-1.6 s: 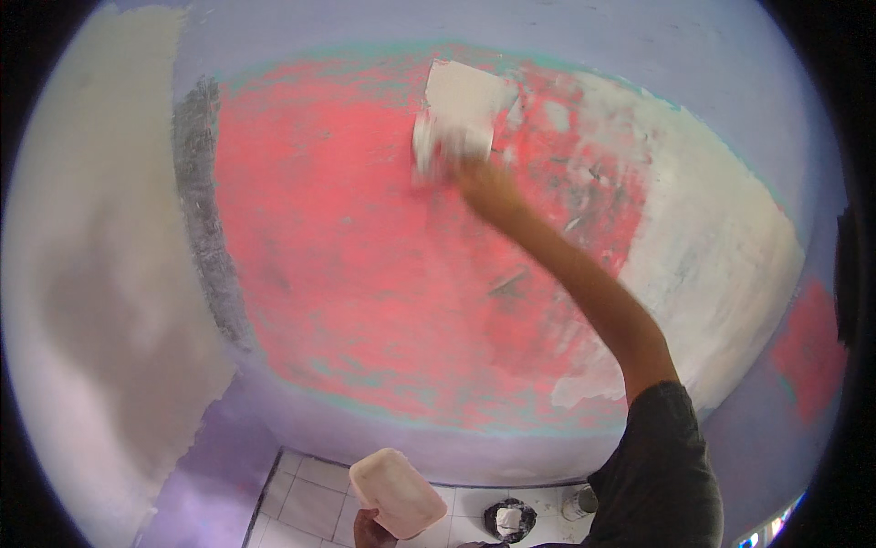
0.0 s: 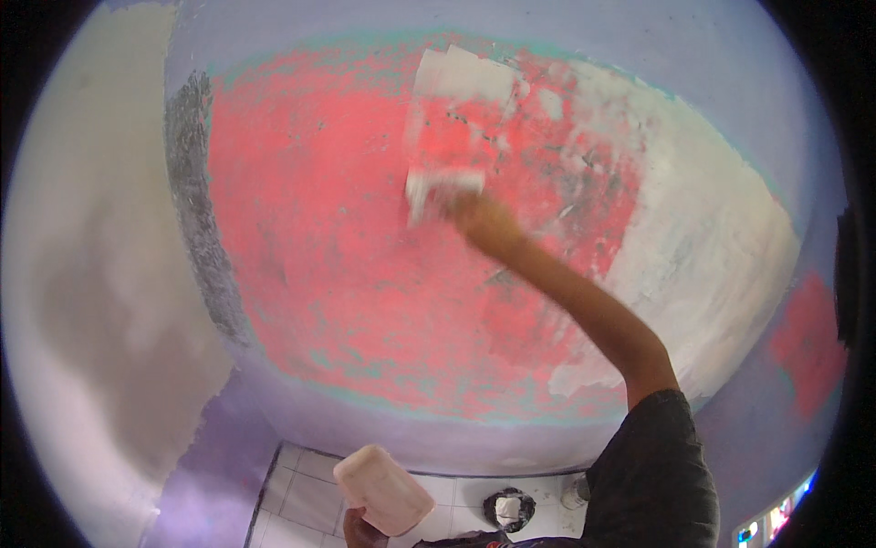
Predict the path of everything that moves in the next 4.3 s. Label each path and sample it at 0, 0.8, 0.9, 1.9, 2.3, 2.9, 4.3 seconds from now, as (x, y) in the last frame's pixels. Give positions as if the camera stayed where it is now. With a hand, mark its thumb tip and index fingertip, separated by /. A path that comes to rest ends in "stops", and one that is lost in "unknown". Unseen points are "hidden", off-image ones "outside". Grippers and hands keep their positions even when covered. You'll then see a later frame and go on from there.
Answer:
red putty scraper: (443, 196) (458, 156) (467, 117) (466, 260) (538, 135) (481, 76) (402, 202)
right hand: (457, 211)/(441, 193) (472, 248)/(459, 231) (493, 161)/(482, 144) (494, 253)/(478, 239) (555, 160)/(542, 145) (501, 106)/(489, 93) (433, 196)/(416, 185)

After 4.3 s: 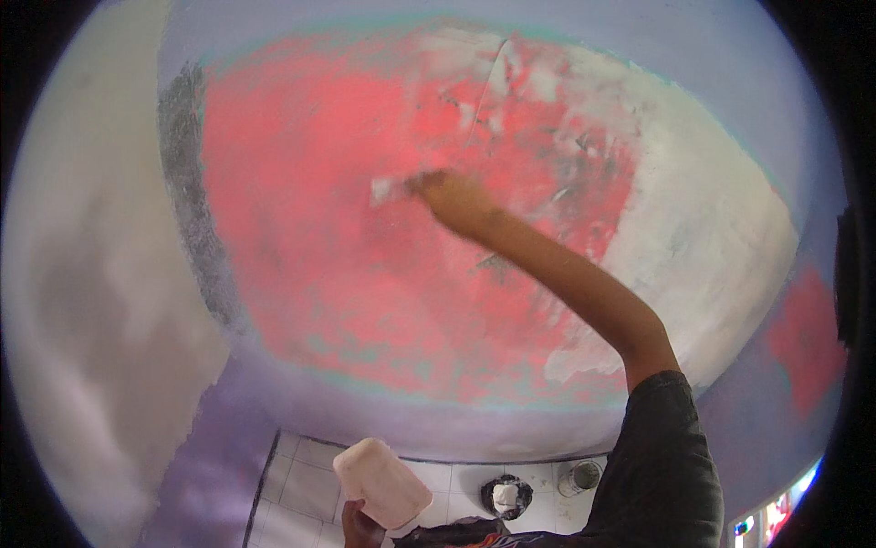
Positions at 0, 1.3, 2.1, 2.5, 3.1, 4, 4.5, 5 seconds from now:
pale pink plastic putty tray: (382, 484) (384, 480) (381, 484) (377, 463) (378, 403) (377, 416) stops
red putty scraper: (400, 189) (498, 47) (429, 67) (424, 356) (451, 373) (379, 409) (383, 408) (417, 412)
left hand: (363, 500)/(369, 481) (358, 495)/(371, 475) (356, 497)/(367, 481) (350, 479)/(363, 462) (348, 410)/(363, 400) (360, 425)/(366, 411) (358, 425)/(366, 411) (351, 424)/(360, 409)
right hand: (432, 183)/(414, 172) (530, 76)/(514, 61) (456, 88)/(442, 78) (431, 357)/(430, 349) (459, 378)/(461, 371) (387, 418)/(390, 398) (387, 414)/(394, 398) (423, 409)/(428, 405)

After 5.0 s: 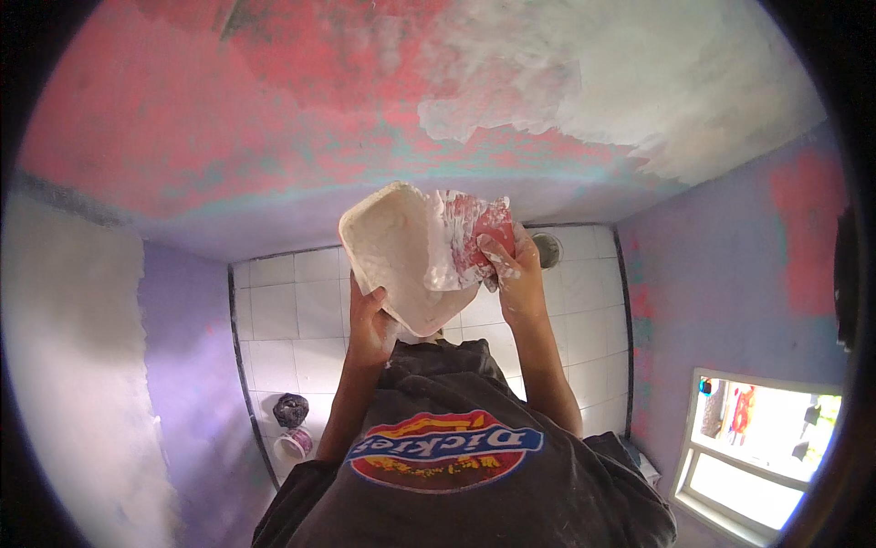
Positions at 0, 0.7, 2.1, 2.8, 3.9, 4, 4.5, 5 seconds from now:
pale pink plastic putty tray: (405, 259) (378, 247) (310, 312) (274, 355) (136, 328) (141, 322) (147, 319) (142, 326)
red putty scraper: (469, 241) (462, 256) (453, 238) (406, 190) hidden hidden hidden hidden
left hand: (376, 292)/(373, 254) (358, 298)/(337, 236) (271, 358)/(279, 272) (233, 399)/(261, 341) (117, 365)/(133, 322) (121, 361)/(138, 319) stops
right hand: (482, 237)/(483, 226) (480, 252)/(486, 236) (467, 249)/(473, 239) (422, 211)/(430, 193) unknown

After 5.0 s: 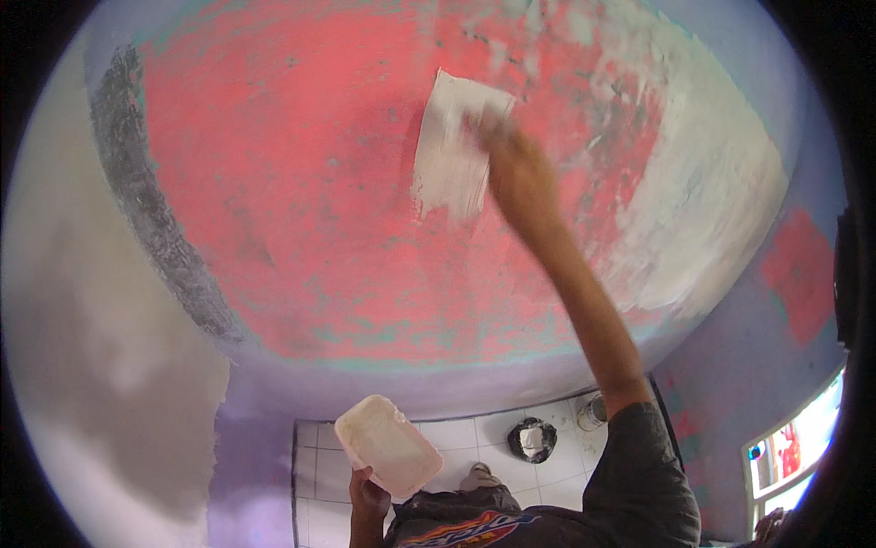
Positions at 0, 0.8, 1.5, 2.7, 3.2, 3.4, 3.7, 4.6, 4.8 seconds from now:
red putty scraper: (479, 126) (497, 177) (484, 270) (454, 264) (453, 301) (478, 128) (440, 272) (476, 85) (436, 243)
right hand: (496, 163)/(477, 135) (520, 206)/(504, 183) (507, 295)/(490, 271) (473, 287)/(461, 261) (469, 313)/(452, 293) (502, 167)/(484, 138) (456, 294)/(439, 272) (487, 133)/(476, 106) (453, 258)/(437, 234)

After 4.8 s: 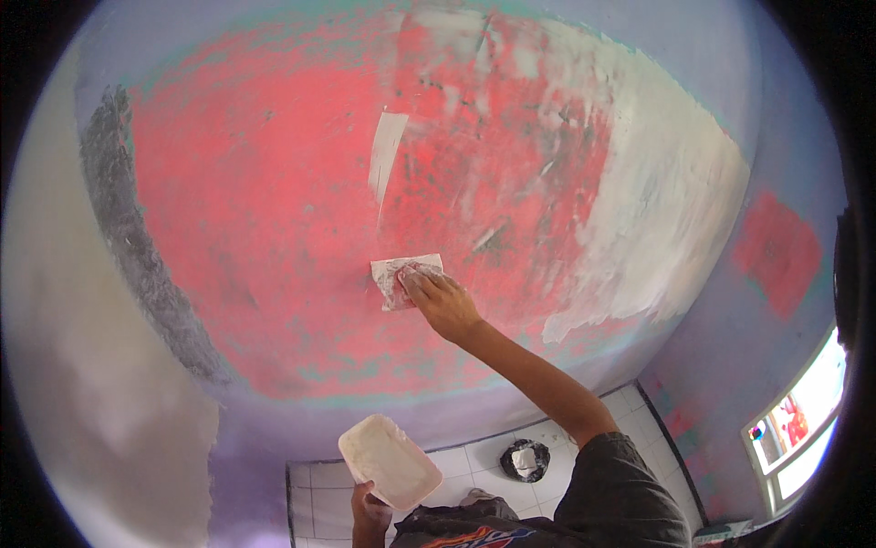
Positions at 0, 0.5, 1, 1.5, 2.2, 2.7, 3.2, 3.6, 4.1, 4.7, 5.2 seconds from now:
red putty scraper: (407, 281) (395, 275) (382, 234) (399, 200) (370, 261) (381, 261) (379, 251) (388, 91) (372, 46) (383, 46) (384, 18)
right hand: (423, 292)/(407, 272) (409, 286)/(392, 265) (397, 261)/(382, 239) (415, 228)/(405, 205) (386, 265)/(364, 249) (398, 272)/(381, 258) (393, 266)/(378, 249) (401, 108)/(384, 90) (391, 80)/(377, 60) (405, 67)/(389, 48) (412, 38)/(398, 25)

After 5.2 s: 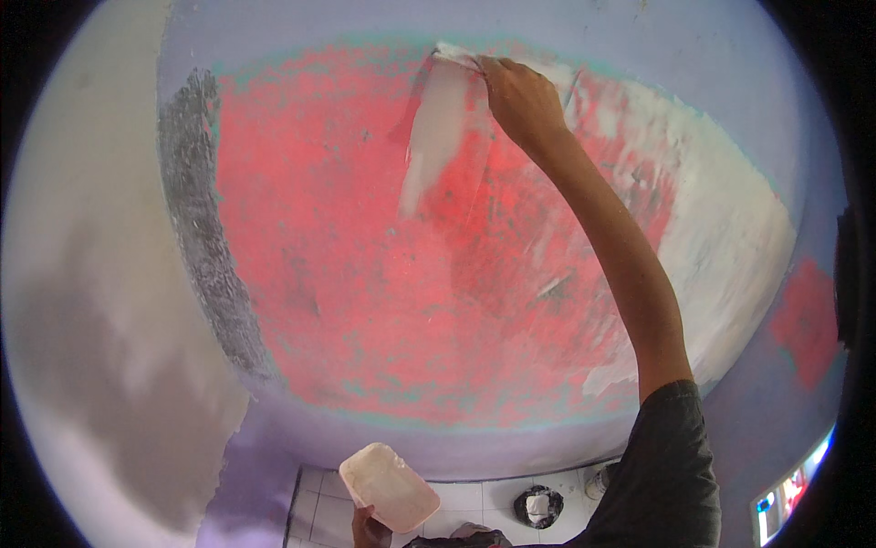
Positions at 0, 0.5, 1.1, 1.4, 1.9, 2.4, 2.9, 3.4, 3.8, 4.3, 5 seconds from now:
red putty scraper: (465, 59) (420, 117) (462, 84) (441, 196) (468, 119) (488, 41) (536, 56) (535, 89) (503, 245) (546, 193) (487, 241)
right hand: (491, 84)/(479, 68) (452, 138)/(443, 128) (498, 93)/(482, 80) (468, 214)/(442, 195) (490, 146)/(477, 128) (518, 55)/(506, 47) (565, 72)/(558, 60) (564, 99)/(549, 83) (531, 258)/(510, 241) (584, 208)/(564, 192) (514, 250)/(497, 236)

